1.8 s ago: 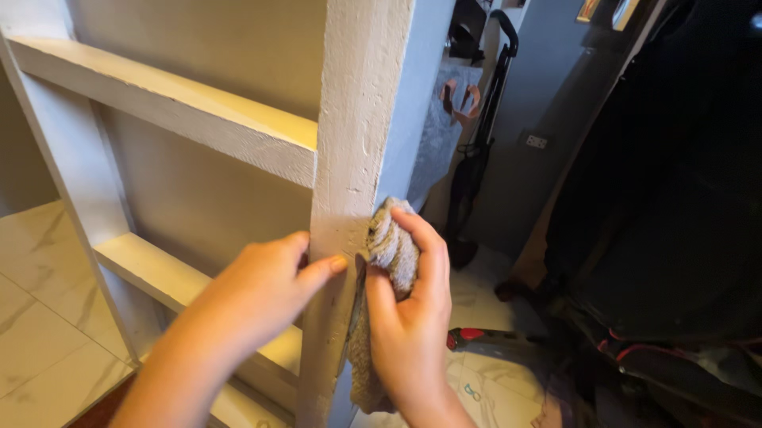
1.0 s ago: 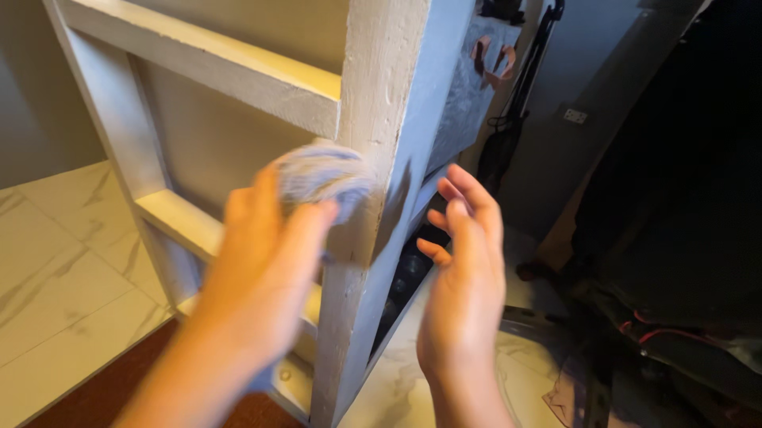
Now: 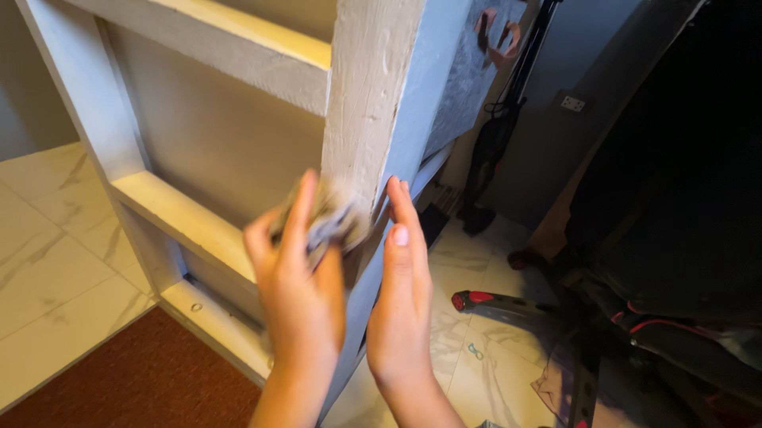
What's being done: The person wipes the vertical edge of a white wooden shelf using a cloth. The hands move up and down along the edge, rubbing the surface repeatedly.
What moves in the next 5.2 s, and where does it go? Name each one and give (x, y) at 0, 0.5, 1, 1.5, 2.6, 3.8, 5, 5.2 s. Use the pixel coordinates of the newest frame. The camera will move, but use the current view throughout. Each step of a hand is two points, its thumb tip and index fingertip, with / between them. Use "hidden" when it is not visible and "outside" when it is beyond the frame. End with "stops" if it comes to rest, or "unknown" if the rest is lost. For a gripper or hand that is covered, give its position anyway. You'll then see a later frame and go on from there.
gray cleaning cloth: (326, 221) (348, 218) (339, 176) (352, 190) (344, 154) (323, 179) (325, 246) (329, 239)
left hand: (330, 244)/(307, 178) (344, 247)/(321, 179) (334, 207)/(309, 159) (348, 230)/(306, 166) (368, 186)/(332, 159) (343, 195)/(340, 179) (348, 256)/(341, 216) (349, 255)/(344, 221)

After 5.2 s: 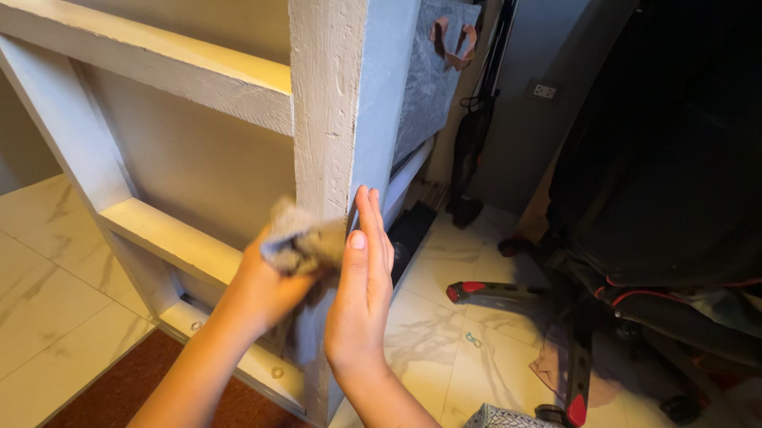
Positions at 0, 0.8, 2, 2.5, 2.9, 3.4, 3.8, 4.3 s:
gray cleaning cloth: (302, 247) (306, 239) (351, 263) (360, 236) (363, 232) (358, 241) (350, 171) (353, 189)
left hand: (324, 261)/(316, 228) (334, 256)/(318, 213) (336, 194)/(282, 127) (329, 222)/(287, 140) (334, 221)/(290, 138) (336, 223)/(290, 139) (323, 222)/(280, 140) (280, 177)/(278, 136)
right hand: (361, 238)/(367, 197) (364, 235)/(367, 194) (357, 237)/(375, 209) (359, 228)/(379, 195) (357, 235)/(379, 194) (350, 249)/(378, 203) (339, 180)/(371, 116) (355, 180)/(375, 110)

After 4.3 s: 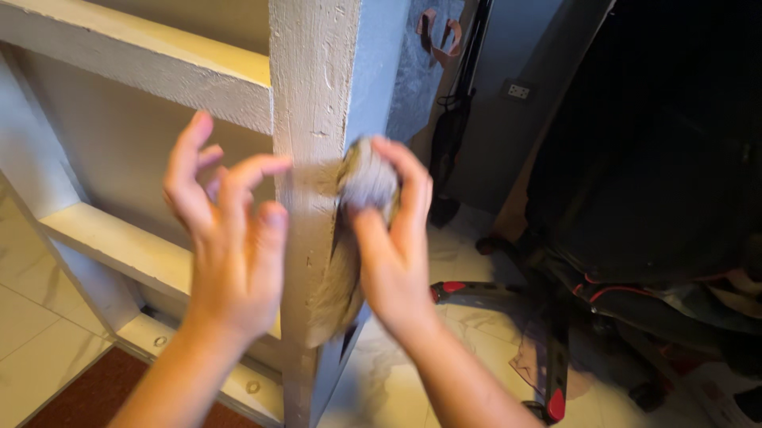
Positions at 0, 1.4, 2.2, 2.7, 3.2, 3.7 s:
gray cleaning cloth: (357, 214) (346, 272) (355, 303) (354, 293) (356, 277) (352, 294)
left hand: (282, 205)/(277, 160) (318, 245)/(260, 143) (319, 251)/(261, 147) (321, 245)/(259, 147) (318, 251)/(251, 155) (334, 253)/(252, 160)
right hand: (359, 204)/(380, 133) (359, 260)/(377, 218) (358, 285)/(374, 260) (352, 275)/(367, 254) (355, 279)/(373, 250) (351, 286)/(372, 254)

